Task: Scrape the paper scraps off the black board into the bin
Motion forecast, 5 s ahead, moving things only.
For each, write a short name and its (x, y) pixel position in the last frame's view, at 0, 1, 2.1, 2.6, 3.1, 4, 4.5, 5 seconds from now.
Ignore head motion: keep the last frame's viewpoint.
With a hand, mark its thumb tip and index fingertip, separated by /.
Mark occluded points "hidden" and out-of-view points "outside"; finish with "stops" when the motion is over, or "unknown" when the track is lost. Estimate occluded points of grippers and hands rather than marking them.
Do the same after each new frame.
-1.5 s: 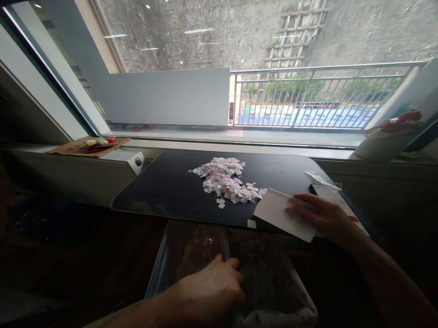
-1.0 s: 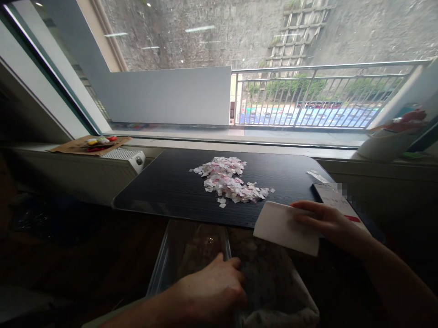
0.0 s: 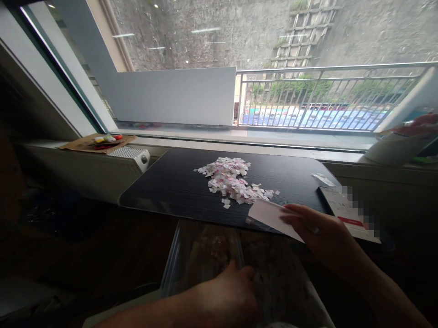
white plastic scraper card: (276, 220) (244, 205) (270, 207) (279, 215) (251, 201) (284, 214) (281, 221) (285, 223)
clear plastic bin with bag-lined section: (242, 278) (249, 271) (240, 273) (241, 274) (239, 273) (237, 274) (225, 274) (229, 275)
left hand: (246, 319)/(238, 319) (255, 319)/(247, 319) (239, 315)/(236, 315) (239, 314)/(234, 314) (237, 312)/(234, 312) (237, 310)/(233, 314) (218, 318)/(217, 311) (224, 319)/(223, 312)
right hand: (288, 215)/(279, 209) (256, 204)/(244, 200) (282, 203)/(271, 197) (288, 209)/(278, 203) (264, 201)/(254, 194) (293, 210)/(283, 203) stops

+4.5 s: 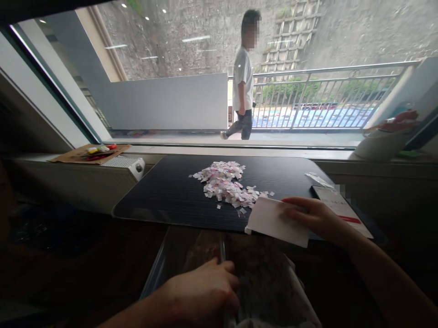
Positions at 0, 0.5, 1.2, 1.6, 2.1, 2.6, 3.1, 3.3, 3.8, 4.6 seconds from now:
white plastic scraper card: (277, 221) (282, 224) (259, 218) (260, 218) (262, 219) (260, 223) (241, 205) (253, 211) (260, 215) (263, 210)
clear plastic bin with bag-lined section: (225, 280) (229, 280) (251, 276) (251, 276) (253, 275) (253, 275) (253, 272) (254, 273) (253, 274) (238, 277)
left hand: (219, 327)/(218, 319) (225, 327)/(224, 320) (261, 327)/(251, 325) (259, 325)/(248, 322) (261, 326)/(251, 325) (259, 327)/(251, 324) outside/(254, 327) outside (258, 327)/outside (236, 325)/(231, 323)
right hand: (283, 210)/(277, 205) (286, 210)/(279, 205) (265, 206)/(260, 202) (266, 204)/(262, 199) (268, 206)/(262, 201) (263, 211)/(258, 206) (248, 197)/(243, 190) (255, 199)/(249, 192) (262, 202)/(256, 195) (270, 201)/(264, 194)

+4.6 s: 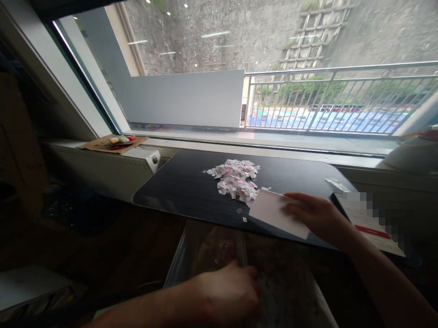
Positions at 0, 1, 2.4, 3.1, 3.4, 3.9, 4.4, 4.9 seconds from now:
white plastic scraper card: (279, 213) (280, 221) (288, 210) (303, 211) (299, 215) (291, 211) (292, 215) (282, 216)
clear plastic bin with bag-lined section: (247, 277) (235, 277) (261, 276) (248, 272) (248, 273) (251, 275) stops
left hand: (243, 324)/(239, 321) (235, 320)/(231, 319) outside (253, 316)/(247, 310) (254, 319)/(247, 311) (255, 323)/(245, 314) (258, 324)/(248, 318) (260, 326)/(249, 318)
right hand: (287, 204)/(279, 197) (284, 211)/(276, 204) (303, 214)/(290, 201) (300, 219)/(296, 216) (298, 221)/(295, 220) (290, 217)/(286, 214) (290, 224)/(285, 221) (283, 224)/(277, 222)

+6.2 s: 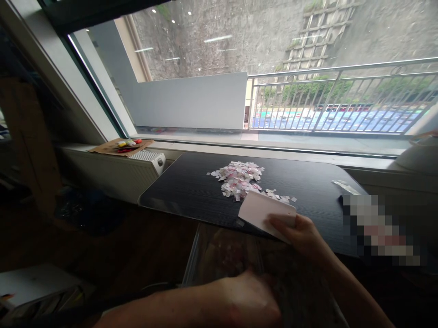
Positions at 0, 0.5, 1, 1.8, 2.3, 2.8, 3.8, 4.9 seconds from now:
white plastic scraper card: (266, 215) (271, 221) (310, 212) (318, 221) (307, 214) (312, 225) (304, 233) (321, 215)
clear plastic bin with bag-lined section: (263, 280) (264, 280) (259, 279) (255, 283) (253, 283) (255, 285) (279, 288) (246, 279)
left hand: outside/(263, 323) (268, 326)/(259, 325) (259, 324)/(253, 324) (256, 324)/(250, 327) (256, 324)/(250, 326) (256, 324)/(251, 325) outside (240, 325)/(241, 317)
right hand: (268, 219)/(267, 219) (272, 226)/(270, 226) (305, 214)/(303, 216) (317, 225)/(315, 226) (307, 221)/(303, 222) (311, 230)/(306, 229) (301, 240)/(297, 237) (319, 222)/(313, 222)

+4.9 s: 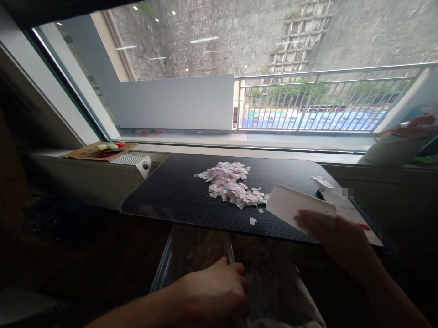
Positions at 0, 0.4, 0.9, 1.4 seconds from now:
white plastic scraper card: (300, 210) (292, 214) (282, 226) (282, 222)
left hand: (228, 325)/(229, 318) (226, 325)/(227, 318) (217, 324)/(224, 315) (220, 323)/(223, 312)
right hand: (298, 217)/(294, 217) (291, 218)/(288, 218) (286, 225)/(282, 228) (286, 226)/(281, 228)

